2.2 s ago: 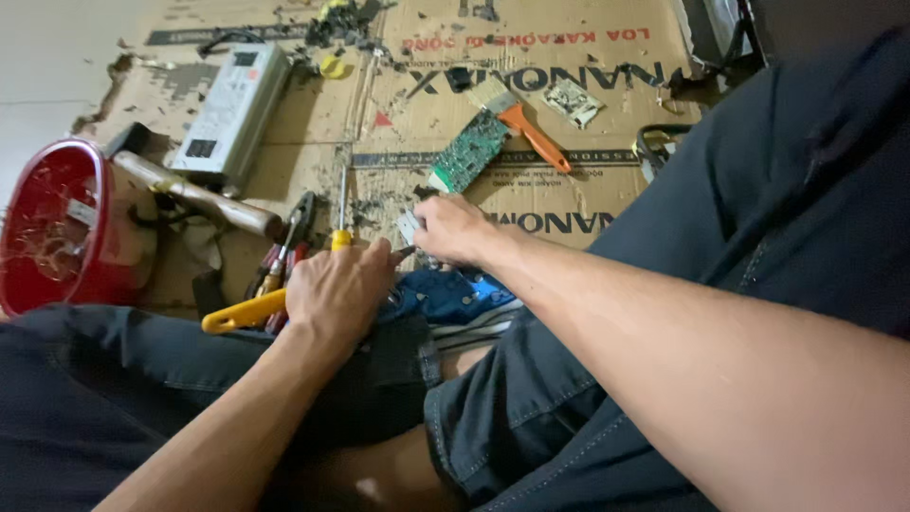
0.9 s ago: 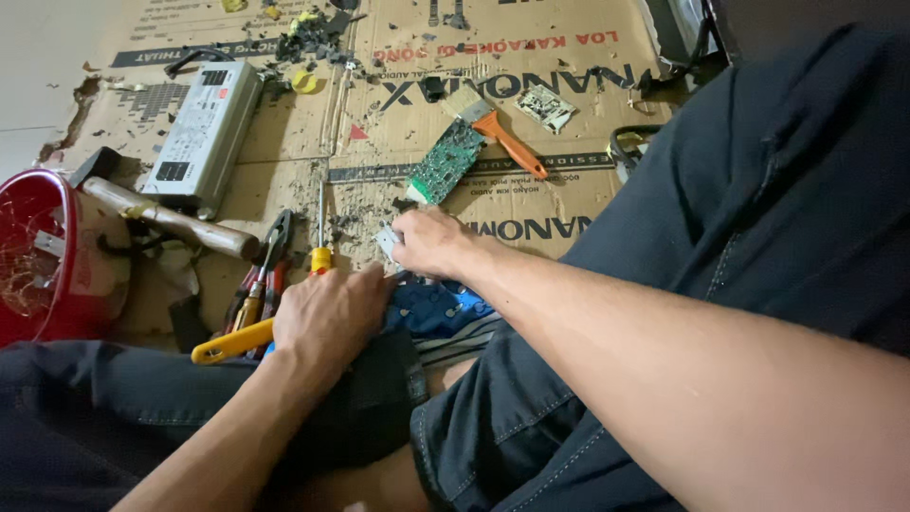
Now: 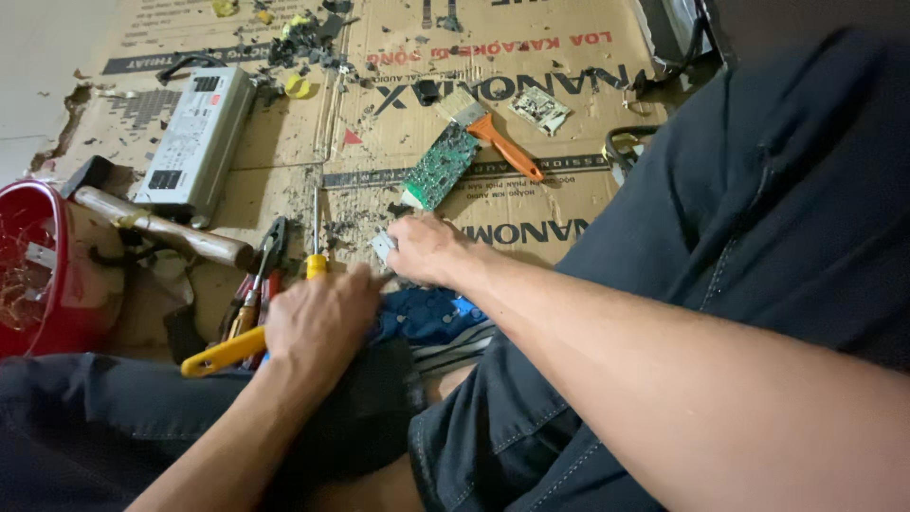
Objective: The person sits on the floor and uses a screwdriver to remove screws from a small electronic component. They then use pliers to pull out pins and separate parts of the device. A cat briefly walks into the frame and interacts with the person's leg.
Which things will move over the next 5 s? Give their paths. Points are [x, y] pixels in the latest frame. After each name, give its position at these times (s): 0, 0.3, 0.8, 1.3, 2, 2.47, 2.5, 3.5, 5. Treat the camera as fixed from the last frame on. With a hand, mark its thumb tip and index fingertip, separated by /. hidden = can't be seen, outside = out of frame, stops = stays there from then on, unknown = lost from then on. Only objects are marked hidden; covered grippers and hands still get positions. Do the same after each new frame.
yellow-handled knife: [282, 333] [284, 336] [298, 341] [291, 331] [292, 329] [305, 328] [299, 331] [295, 330] [264, 262]
small silver metal plate: [385, 249] [386, 251] [392, 254] [388, 249] [388, 246] [390, 248] [392, 249] [387, 249] [390, 196]
left hand: [369, 287]/[360, 300] [380, 288]/[363, 307] [404, 313]/[383, 326] [391, 279]/[369, 306] [390, 276]/[366, 304] [395, 301]/[381, 316] [393, 299]/[380, 315] [391, 276]/[375, 309] [333, 204]/[333, 214]
right hand: [393, 263]/[398, 265] [393, 264]/[398, 266] [397, 258]/[401, 261] [396, 255]/[398, 258] [393, 257]/[395, 259] [396, 252]/[400, 255] [396, 251]/[401, 254] [395, 252]/[402, 255] [394, 200]/[386, 203]

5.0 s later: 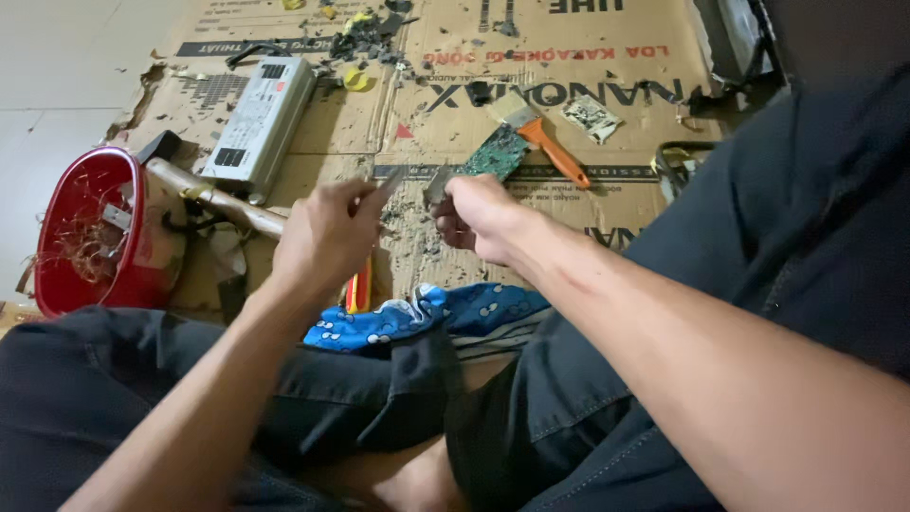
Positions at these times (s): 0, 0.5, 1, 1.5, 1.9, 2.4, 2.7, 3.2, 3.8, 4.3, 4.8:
yellow-handled knife: [324, 242] [345, 260] [333, 250] [314, 260] [301, 261] [321, 264] [320, 275] [313, 270] [342, 240] [327, 248] [337, 271]
small silver metal plate: [441, 191] [427, 185] [422, 205] [417, 193] [416, 195] [417, 202] [409, 205] [409, 206] [406, 213] [401, 227] [407, 272]
left hand: [393, 193]/[390, 202] [398, 183]/[417, 223] [401, 195]/[398, 228] [381, 205]/[378, 247] [379, 207]/[364, 251] [395, 214]/[374, 257] [396, 222]/[373, 275] [397, 235]/[372, 278] [391, 208]/[373, 226] [386, 233]/[360, 210] [382, 250]/[382, 238]
right hand: [445, 194]/[436, 197] [429, 213]/[437, 201] [421, 194]/[419, 205] [420, 199]/[422, 205] [419, 195]/[425, 203] [421, 211]/[418, 222] [423, 211]/[422, 222] [418, 213]/[417, 219] [414, 214]/[393, 222] [405, 226]/[411, 215] [398, 267]/[399, 268]

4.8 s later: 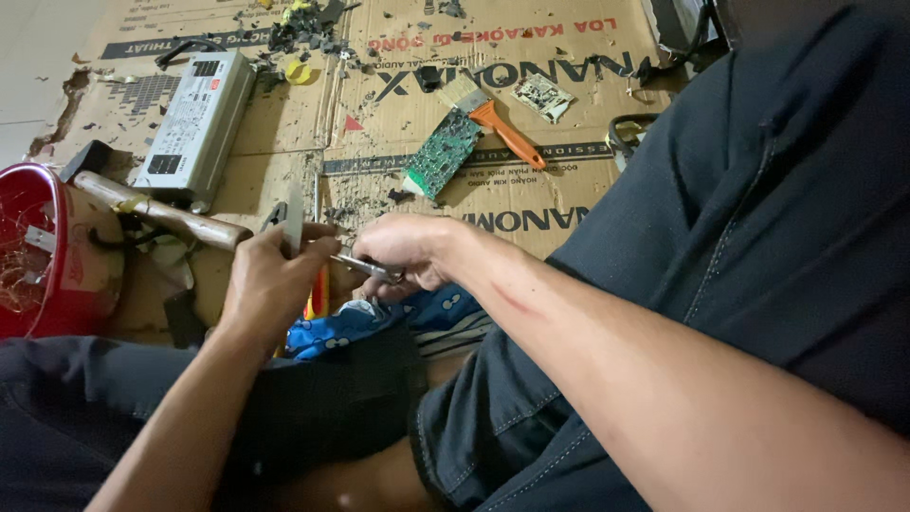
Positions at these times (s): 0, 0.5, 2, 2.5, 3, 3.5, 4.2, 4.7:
yellow-handled knife: [289, 270] [306, 269] [326, 267] [320, 273] [316, 268] [329, 262] stops
small silver metal plate: [367, 266] [378, 256] [369, 236] [364, 234] [358, 228] [363, 237] [361, 234] [360, 229]
left hand: [335, 244]/[336, 232] [327, 223]/[339, 252] [357, 230]/[354, 219] [340, 229]/[337, 218] [330, 222]/[335, 215] [335, 227]/[341, 219] [328, 221]/[342, 230] [337, 223]/[344, 224]
right hand: [356, 262]/[358, 263] [370, 234]/[360, 247] [376, 234]/[375, 238] [367, 229]/[362, 243] [362, 228]/[363, 242] [359, 232]/[361, 246] [359, 224]/[363, 245] [358, 224]/[365, 246]

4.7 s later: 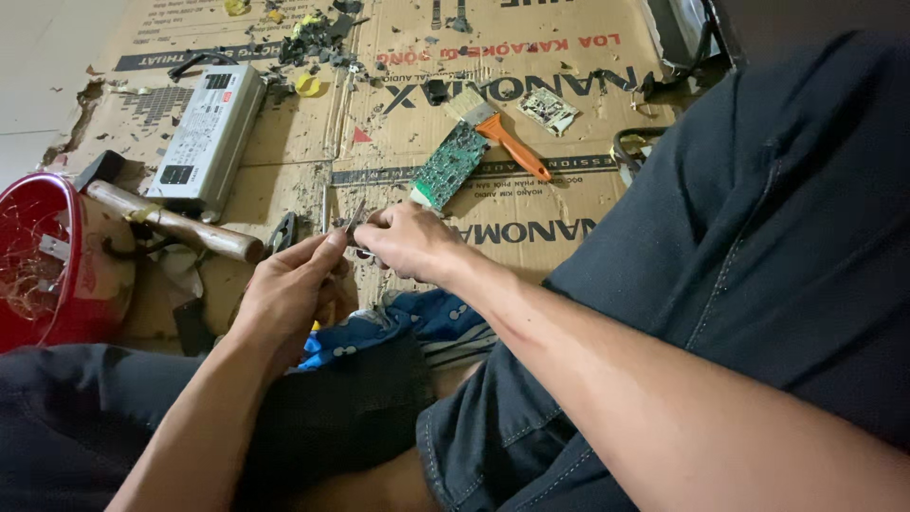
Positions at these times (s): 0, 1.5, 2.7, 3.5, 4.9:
yellow-handled knife: [330, 273] [312, 282] [307, 283] [305, 276] [298, 272]
left hand: [341, 236]/[348, 236] [328, 203]/[340, 199] [343, 243]/[346, 220] [331, 234]/[330, 219] [350, 222]/[355, 213]
right hand: [363, 236]/[369, 258] [369, 223]/[358, 211] [365, 237]/[363, 254] [365, 246]/[364, 264] [372, 224]/[386, 248]

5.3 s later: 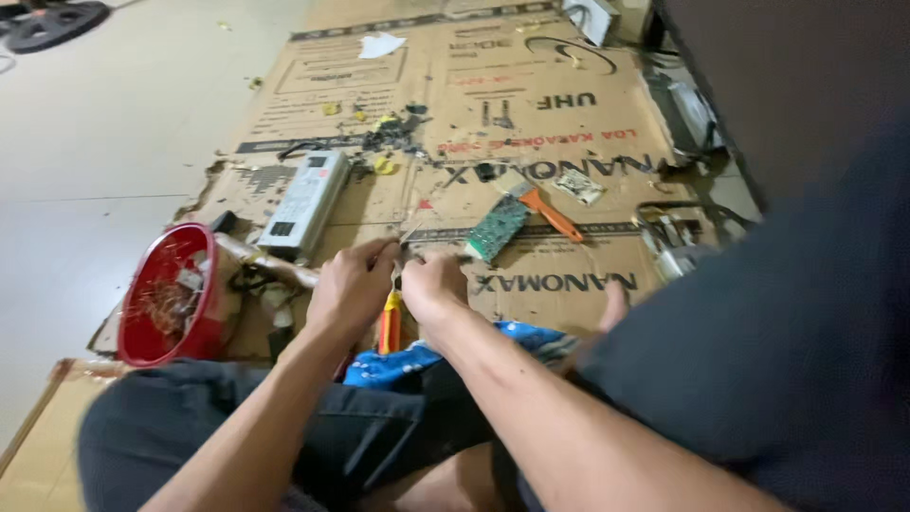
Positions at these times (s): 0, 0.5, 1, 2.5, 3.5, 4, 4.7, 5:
yellow-handled knife: [358, 284] [319, 283] [289, 220] [413, 304] [401, 330] [393, 346] stops
small silver metal plate: [401, 265] [379, 257] [343, 173] [480, 292] [487, 320] stops
left hand: [395, 248]/[400, 243] [374, 245]/[379, 237] [325, 184]/[333, 199] [464, 281]/[467, 265] [485, 297]/[456, 317] [474, 318]/[446, 341] stops
right hand: [417, 262]/[414, 268] [387, 270]/[377, 270] [342, 185]/[334, 199] [483, 281]/[477, 298] [497, 316]/[493, 332] [493, 324]/[494, 337] stops

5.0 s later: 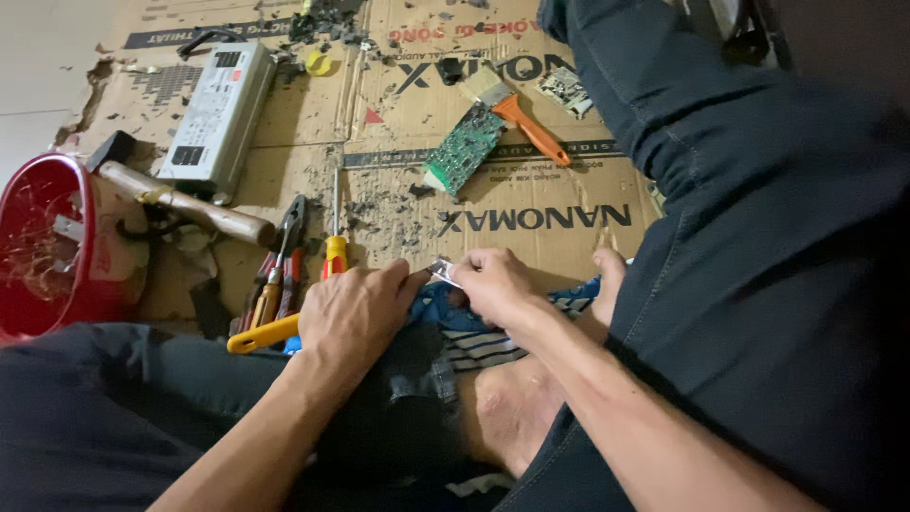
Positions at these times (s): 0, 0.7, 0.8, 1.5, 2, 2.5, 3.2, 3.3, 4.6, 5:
yellow-handled knife: [327, 313] [315, 313] [317, 308] [326, 308] [328, 305] [327, 308] [310, 332] [301, 334] [312, 335] [318, 339]
small silver metal plate: [445, 272] [444, 278] [446, 277] [452, 274] [454, 273] [452, 274] [433, 283] stops
left hand: [421, 272]/[393, 300] [409, 279]/[383, 300] [410, 269]/[383, 292] [415, 266]/[390, 292] [418, 263]/[391, 290] [416, 269]/[389, 294] [406, 275]/[383, 300] [391, 285]/[372, 306] [385, 297]/[380, 300] [405, 284]/[386, 303]

